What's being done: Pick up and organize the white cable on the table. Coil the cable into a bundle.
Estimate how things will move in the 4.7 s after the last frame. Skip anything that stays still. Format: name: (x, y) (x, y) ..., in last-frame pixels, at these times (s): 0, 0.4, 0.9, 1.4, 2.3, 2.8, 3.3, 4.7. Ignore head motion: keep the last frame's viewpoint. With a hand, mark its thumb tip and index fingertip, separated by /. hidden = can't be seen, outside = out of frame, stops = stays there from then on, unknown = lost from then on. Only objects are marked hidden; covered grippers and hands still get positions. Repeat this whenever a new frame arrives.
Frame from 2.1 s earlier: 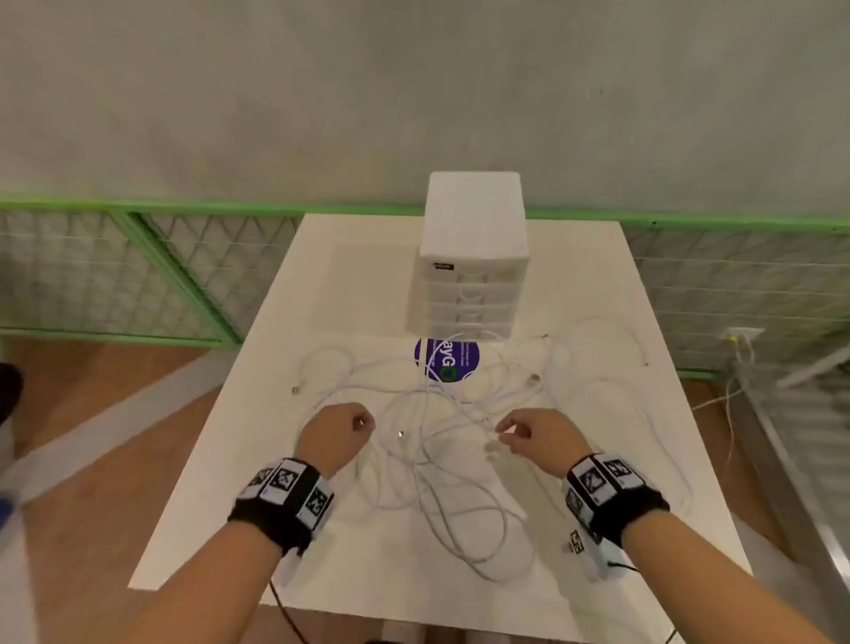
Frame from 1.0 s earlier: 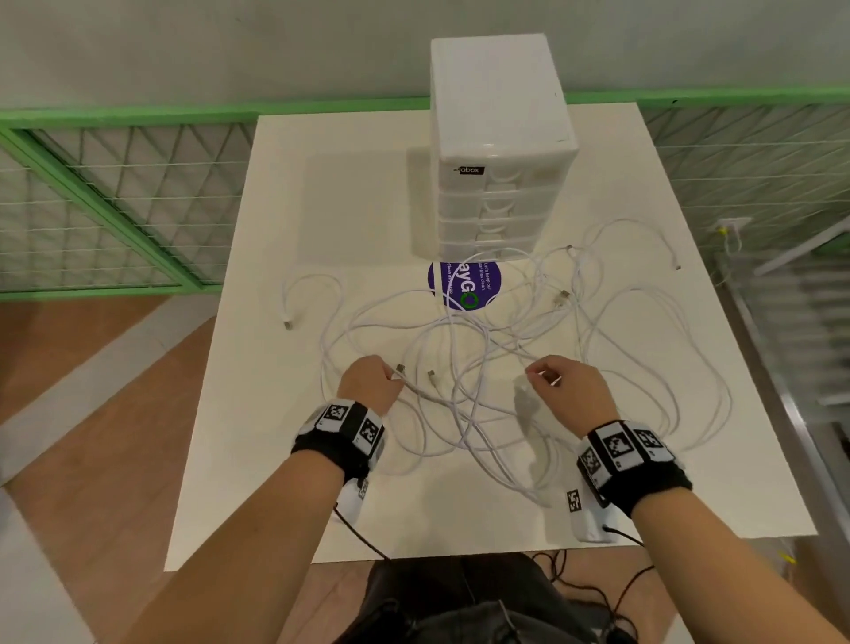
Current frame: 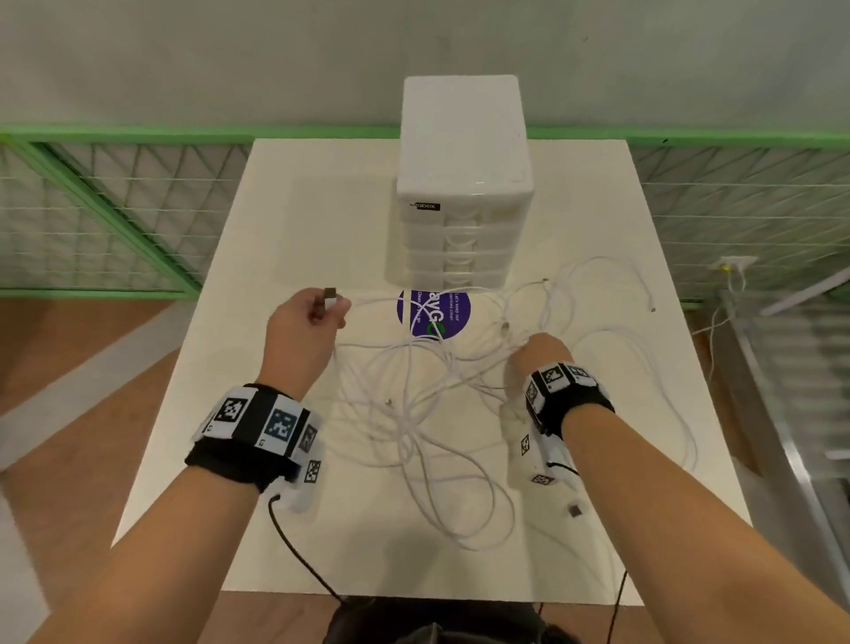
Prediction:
bunch of white USB cables: (438, 372) (439, 387) (454, 382) (436, 385) (404, 394) (409, 381) (433, 367) (430, 346)
left hand: (341, 297)/(340, 298) (363, 347)/(366, 349) (442, 455)/(444, 407) (383, 384)/(391, 375) (300, 349)/(294, 359) (379, 223)/(356, 218) (406, 206)/(419, 199) (399, 212)/(428, 210)
right hand: (514, 357)/(520, 363) (574, 333)/(565, 327) (588, 472)/(570, 463) (554, 436)/(563, 437) (458, 356)/(464, 367) (455, 223)/(438, 224) (453, 221)/(438, 222) (420, 279)/(402, 244)

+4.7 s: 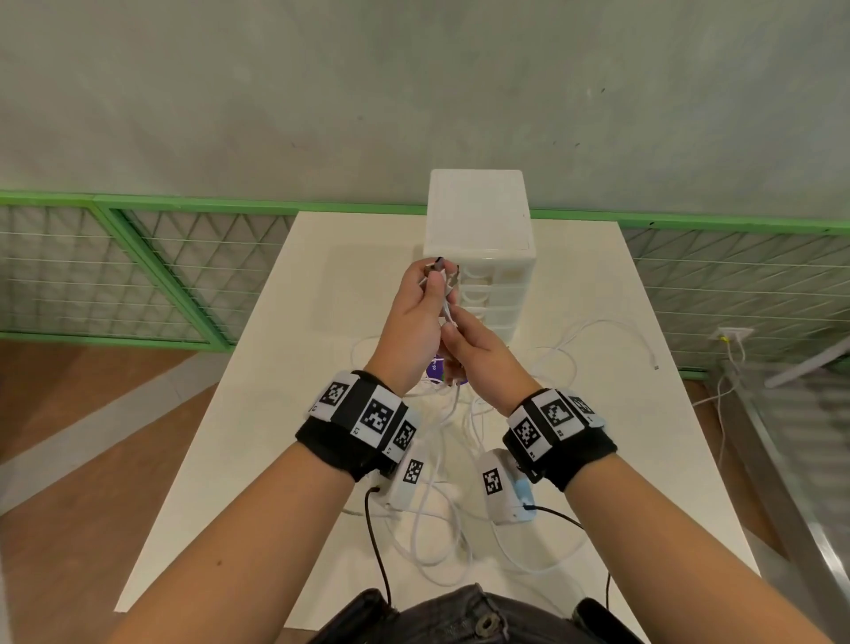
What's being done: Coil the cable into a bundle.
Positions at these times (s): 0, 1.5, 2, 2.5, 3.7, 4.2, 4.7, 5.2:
bunch of white USB cables: (449, 378) (452, 348) (446, 357) (475, 373) (454, 320) (430, 344) (476, 363) (429, 322)
left hand: (430, 267)/(453, 266) (415, 211)/(421, 261) (397, 164)/(426, 176) (438, 288)/(437, 327) (444, 184)/(466, 235) (368, 163)/(403, 177) (491, 275)/(490, 353) (374, 146)/(427, 164)
right hand: (443, 321)/(429, 293) (457, 313)/(446, 326) (445, 380)/(445, 393) (494, 308)/(481, 316) (457, 269)/(470, 221) (442, 368)/(430, 372) (498, 286)/(478, 270) (438, 363)/(434, 372)

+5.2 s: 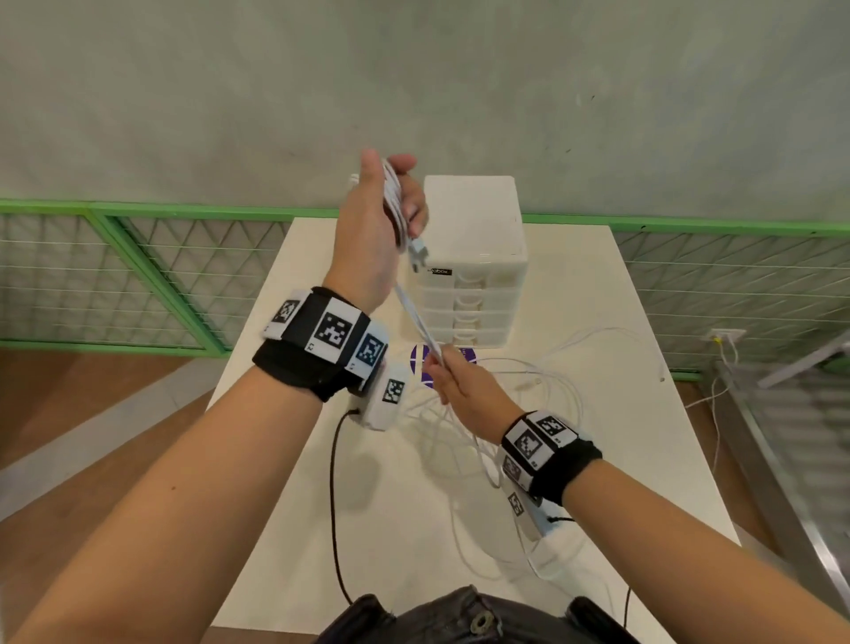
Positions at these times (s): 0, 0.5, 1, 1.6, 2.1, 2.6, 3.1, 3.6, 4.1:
bunch of white USB cables: (422, 325) (466, 346) (462, 306) (456, 304) (459, 327) (468, 336) (449, 310) (424, 331) (457, 336)
left hand: (366, 155)/(418, 172) (456, 298)/(437, 359) (438, 227)/(427, 262) (409, 206)/(402, 242) (441, 250)/(427, 281) (487, 306)/(452, 334) (446, 195)/(477, 239) (443, 255)/(433, 298) (450, 305)/(403, 307)
right hand: (432, 366)/(428, 375) (487, 308)/(473, 309) (493, 380)/(498, 389) (521, 400)/(520, 416) (526, 333)/(507, 295) (472, 308)/(449, 286) (416, 347)/(415, 359) (439, 345)/(430, 347) (486, 365)/(475, 374)

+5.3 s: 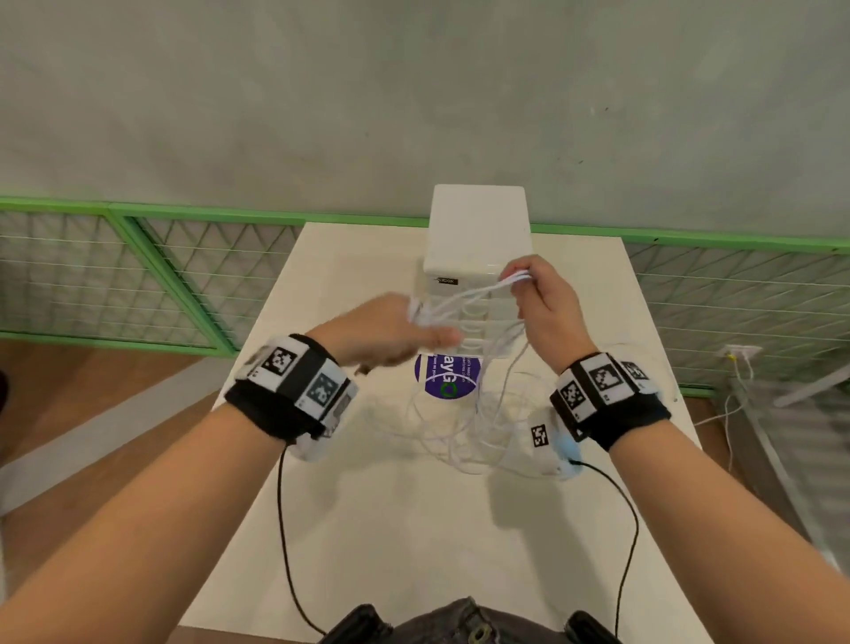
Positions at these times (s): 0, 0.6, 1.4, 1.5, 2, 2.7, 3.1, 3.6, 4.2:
bunch of white USB cables: (458, 319) (466, 319) (416, 330) (429, 333) (474, 356) (423, 258) (385, 231) (446, 269) (449, 296)
left hand: (470, 336)/(419, 354) (447, 277)/(434, 306) (407, 296)/(399, 304) (422, 307)/(417, 340) (479, 385)/(453, 398) (414, 246)/(403, 273) (357, 208)/(348, 234) (466, 270)/(462, 293) (472, 299)/(476, 328)
right hand: (519, 280)/(503, 279) (474, 353)/(465, 359) (473, 337)/(460, 344) (494, 316)/(480, 316) (530, 345)/(510, 341) (539, 372)/(528, 337) (565, 389)/(558, 390) (485, 302)/(468, 299) (469, 330)/(463, 321)

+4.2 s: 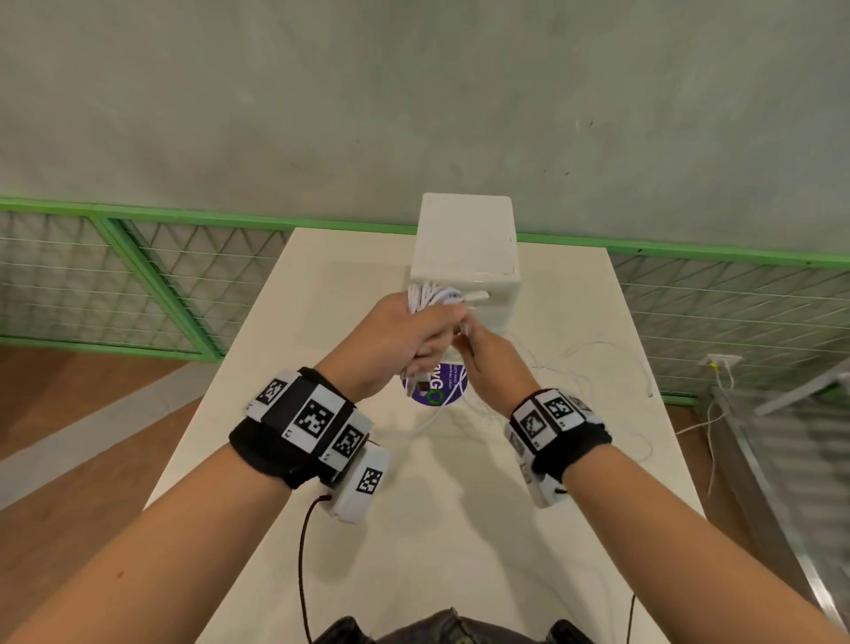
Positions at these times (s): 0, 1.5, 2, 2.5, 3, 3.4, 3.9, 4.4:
bunch of white USB cables: (434, 303) (424, 318) (436, 328) (438, 329) (439, 340) (441, 331) (445, 315) (444, 325)
left hand: (456, 307)/(460, 335) (413, 287)/(410, 305) (433, 305)/(432, 324) (451, 300)/(430, 325) (446, 355)/(427, 361) (444, 344)/(415, 356) (444, 314)/(413, 346) (436, 334)/(410, 354)
right hand: (454, 337)/(449, 328) (492, 351)/(483, 354) (500, 343)/(511, 302) (462, 333)/(468, 330) (490, 312)/(487, 316) (500, 308)/(508, 291) (452, 368)/(449, 366) (447, 365)/(448, 367)

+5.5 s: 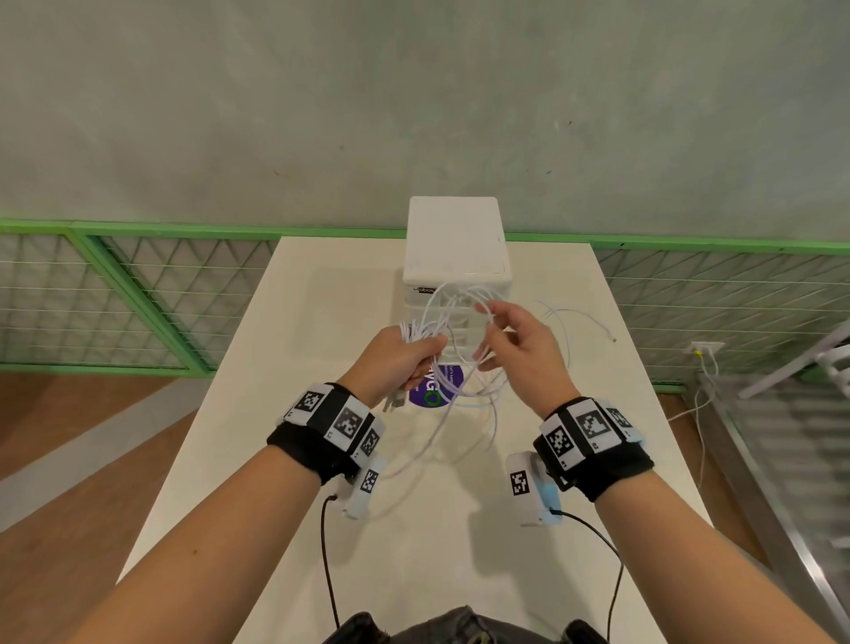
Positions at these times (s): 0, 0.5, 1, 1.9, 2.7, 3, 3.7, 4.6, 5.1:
bunch of white USB cables: (441, 335) (424, 335) (428, 355) (414, 356) (406, 346) (412, 338) (402, 344) (432, 337) (438, 329)
left hand: (444, 337)/(428, 362) (404, 337)/(376, 350) (437, 367)/(417, 384) (412, 359)/(396, 372) (385, 345)/(358, 361) (419, 339)/(383, 359) (373, 344)/(353, 365) (434, 327)/(436, 357) (440, 326)/(444, 357)
right hand: (488, 326)/(476, 307) (512, 337)/(520, 352) (471, 355)/(463, 349) (478, 353)/(464, 345) (547, 416)/(554, 419) (493, 340)/(487, 316) (568, 357)/(555, 334) (450, 350)/(444, 352) (477, 314)/(459, 298)

